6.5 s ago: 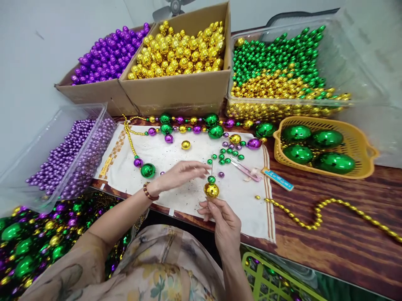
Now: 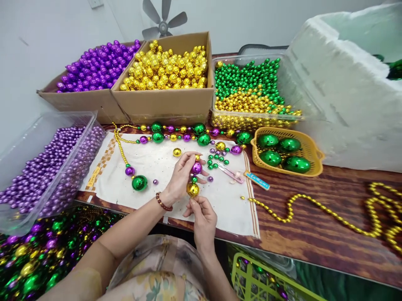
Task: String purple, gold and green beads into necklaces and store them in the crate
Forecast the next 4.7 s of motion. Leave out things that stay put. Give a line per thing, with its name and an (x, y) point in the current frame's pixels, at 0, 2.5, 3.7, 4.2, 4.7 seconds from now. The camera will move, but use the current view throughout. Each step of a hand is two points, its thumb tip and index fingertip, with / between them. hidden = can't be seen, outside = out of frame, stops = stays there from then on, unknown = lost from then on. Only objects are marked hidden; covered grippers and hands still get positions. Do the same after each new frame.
long beading needle: hidden hidden (290, 172) (263, 175) (224, 193)
medium gold bead: (193, 190) (138, 180) stops
small green bead: (194, 180) hidden (146, 182) stops
medium purple bead: (197, 169) hidden (153, 184) stops
small gold bead: (198, 158) hidden (167, 191) stops
large green bead: (270, 158) (270, 158) (251, 205) (236, 203) (214, 171)
left hand: (198, 155)/(199, 156) (184, 179)/(189, 172) (256, 219)/(264, 186) (238, 215)/(239, 188) (213, 175)/(213, 159)
right hand: (192, 197)/(190, 204) (379, 260)/(389, 264) (272, 193)/(269, 192) (241, 191)/(241, 191) (224, 217)/(220, 215)

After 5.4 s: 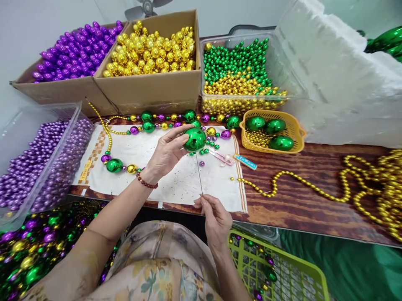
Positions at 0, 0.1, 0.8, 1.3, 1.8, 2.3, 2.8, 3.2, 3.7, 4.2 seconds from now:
long beading needle: (199, 174) (198, 174) (199, 173) (199, 182) (197, 182) (207, 176) (217, 171) (224, 167) (196, 164) (196, 164)
large green bead: (195, 140) (193, 138) (195, 141) (203, 159) (200, 159) (206, 166) (235, 188) (222, 186) (201, 184) (200, 180)
small light purple bead: (202, 164) (202, 164) (202, 164) (202, 164) (202, 164) (202, 164) (202, 164) (206, 158) (190, 147) (194, 151)
left hand: (189, 135)/(193, 126) (188, 134)/(192, 126) (191, 138)/(194, 129) (199, 163)/(201, 144) (196, 162)/(199, 143) (206, 176)/(209, 150) (198, 162)/(202, 161) (208, 159)/(208, 159) (190, 143)/(194, 144) (195, 150)/(197, 147)
right hand: (203, 199)/(199, 197) (203, 199)/(199, 197) (201, 196)/(197, 195) (198, 193)/(193, 192) (196, 194)/(191, 193) (197, 185)/(192, 184) (223, 195)/(219, 196) (219, 197)/(214, 202) (204, 199)/(200, 203) (203, 194)/(202, 192)

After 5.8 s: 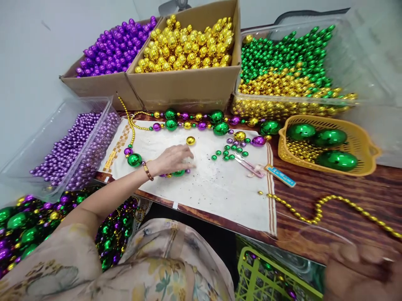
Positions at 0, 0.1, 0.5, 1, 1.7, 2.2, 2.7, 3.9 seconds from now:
long beading needle: hidden hidden (257, 187) (221, 179) (216, 178) (221, 183) (260, 175) (221, 172)
medium gold bead: (190, 140) (191, 140) (201, 143) (220, 151) (221, 151) (231, 171) (249, 195) (226, 193)
left hand: (192, 163)/(190, 159) (194, 148)/(192, 143) (203, 148)/(203, 139) (219, 156)/(221, 142) (219, 151)/(222, 141) (229, 176)/(232, 161) (212, 157)/(217, 156) (217, 146)/(223, 152)

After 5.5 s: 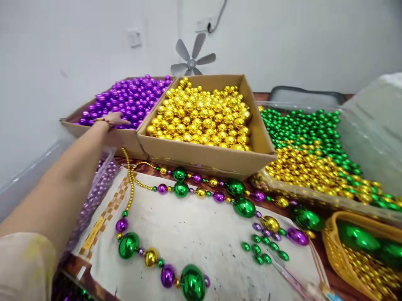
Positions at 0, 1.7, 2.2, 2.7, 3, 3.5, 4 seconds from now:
long beading needle: hidden hidden hidden (235, 270) (250, 273) (268, 293) (267, 292)
small green bead: hidden hidden hidden (241, 295) (253, 300) outside outside
medium purple bead: hidden hidden hidden (137, 93) (205, 193) (217, 228) (236, 254)
medium purple bead: hidden hidden hidden hidden (198, 177) (215, 208) hidden
left hand: (137, 123)/(125, 119) (154, 119)/(147, 120) unknown

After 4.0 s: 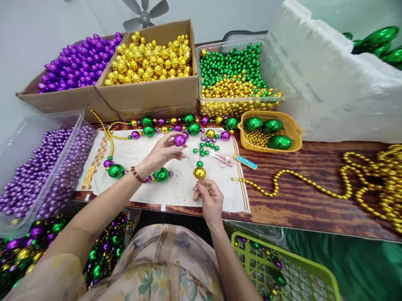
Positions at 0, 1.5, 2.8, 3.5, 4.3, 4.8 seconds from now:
long beading needle: (200, 156) (186, 171) hidden (195, 151) (230, 157) (229, 155)
medium gold bead: (200, 173) (192, 192) (193, 185) (198, 184) (225, 188) (226, 187)
small green bead: (200, 165) (190, 183) (194, 177) (197, 176) (226, 180) (227, 179)
medium purple bead: (180, 140) (178, 152) (188, 165) (196, 164) (228, 169) (227, 167)
left hand: (183, 149)/(184, 134) (179, 152)/(180, 142) (188, 168)/(186, 153) (191, 161)/(195, 153) (204, 136)/(204, 138) (201, 139)/(203, 138)
right hand: (198, 183)/(199, 185) (195, 203)/(193, 205) (195, 195)/(192, 197) (199, 191)/(197, 196) (226, 195)/(222, 200) (226, 195)/(222, 199)

